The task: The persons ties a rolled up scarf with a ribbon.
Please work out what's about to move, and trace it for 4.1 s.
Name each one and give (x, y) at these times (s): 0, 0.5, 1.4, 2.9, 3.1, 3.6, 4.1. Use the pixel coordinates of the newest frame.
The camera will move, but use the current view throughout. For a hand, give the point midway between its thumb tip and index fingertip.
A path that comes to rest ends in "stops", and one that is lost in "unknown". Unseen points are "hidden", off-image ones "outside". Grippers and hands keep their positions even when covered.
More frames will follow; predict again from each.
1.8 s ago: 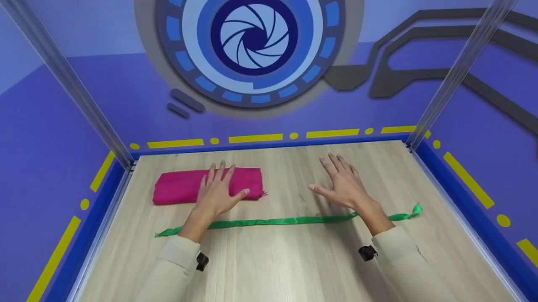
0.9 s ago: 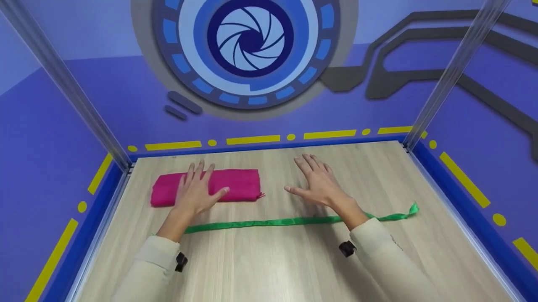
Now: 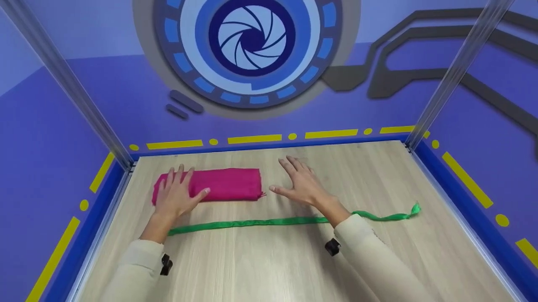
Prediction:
rolled pink scarf: (208, 185) (208, 185) (210, 185) (210, 185) (211, 185) (221, 186) (233, 189)
left hand: (204, 182) (191, 179) (173, 182) (166, 182) (170, 184) (178, 186) (186, 195)
right hand: (279, 176) (273, 176) (267, 179) (255, 193) (257, 194) (269, 193) (286, 194)

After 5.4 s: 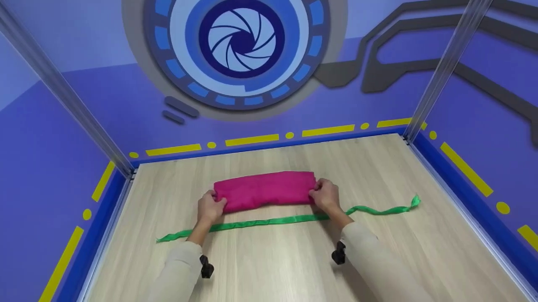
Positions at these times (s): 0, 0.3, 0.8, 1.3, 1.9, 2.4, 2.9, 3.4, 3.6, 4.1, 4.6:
rolled pink scarf: (265, 190) (274, 191) (278, 195) stops
left hand: (224, 199) (233, 199) (236, 205) stops
right hand: (316, 194) (326, 194) (332, 199) stops

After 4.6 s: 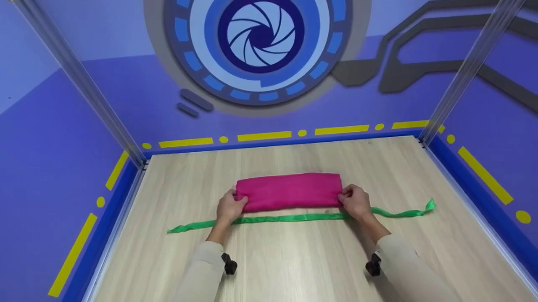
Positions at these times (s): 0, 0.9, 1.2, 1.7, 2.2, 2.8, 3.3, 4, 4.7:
rolled pink scarf: (289, 191) (290, 192) (291, 192) (291, 192) (291, 192) (292, 188) (295, 189) (304, 194) (308, 210)
left hand: (246, 198) (248, 188) (249, 189) (248, 190) (249, 186) (248, 182) (254, 191) (268, 210) (282, 237)
right hand: (344, 197) (341, 202) (341, 205) (338, 203) (339, 196) (342, 183) (344, 174) (346, 169) (342, 173)

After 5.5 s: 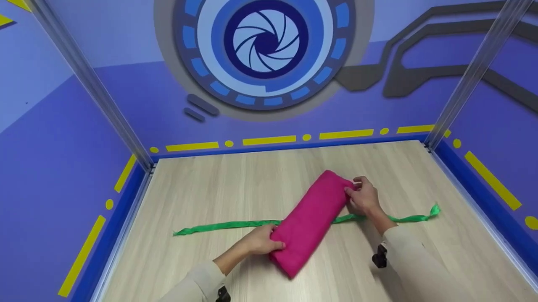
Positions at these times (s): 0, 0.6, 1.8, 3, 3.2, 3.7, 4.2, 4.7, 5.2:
left hand: (285, 241) (287, 237) (292, 237) (310, 255) (310, 256) (309, 256) (309, 257) (307, 257) (291, 241)
right hand: (352, 187) (349, 201) (340, 185) (318, 180) (316, 181) (314, 183) (318, 189) (319, 191) (325, 195)

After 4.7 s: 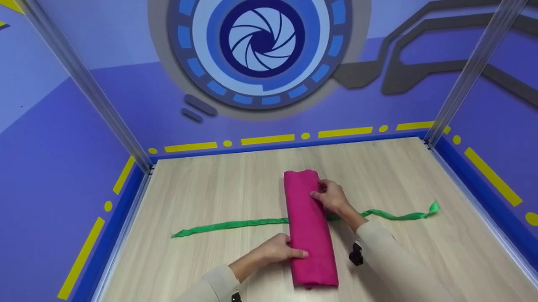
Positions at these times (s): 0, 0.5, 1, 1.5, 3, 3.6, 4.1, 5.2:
left hand: (307, 256) (290, 240) (281, 220) (274, 216) (270, 225) (264, 225) (265, 221) (270, 211)
right hand: (318, 189) (324, 193) (330, 194) (336, 198) (350, 221) (351, 219) (357, 220) (344, 206)

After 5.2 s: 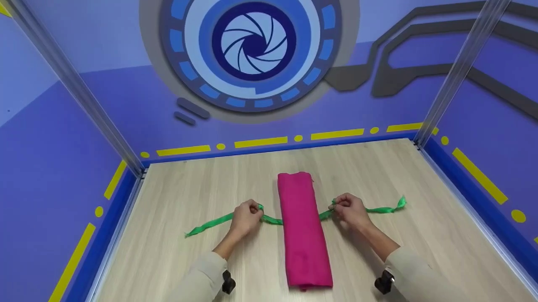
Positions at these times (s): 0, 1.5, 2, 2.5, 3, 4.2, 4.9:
green ribbon: (278, 221) (283, 209) (289, 207) (295, 204) (294, 204) (297, 202) (300, 204)
left hand: (264, 213) (288, 196) (296, 197) (299, 204) (299, 202) (296, 199) (283, 193)
right hand: (337, 207) (315, 200) (308, 198) (303, 198) (302, 203) (308, 199) (314, 195)

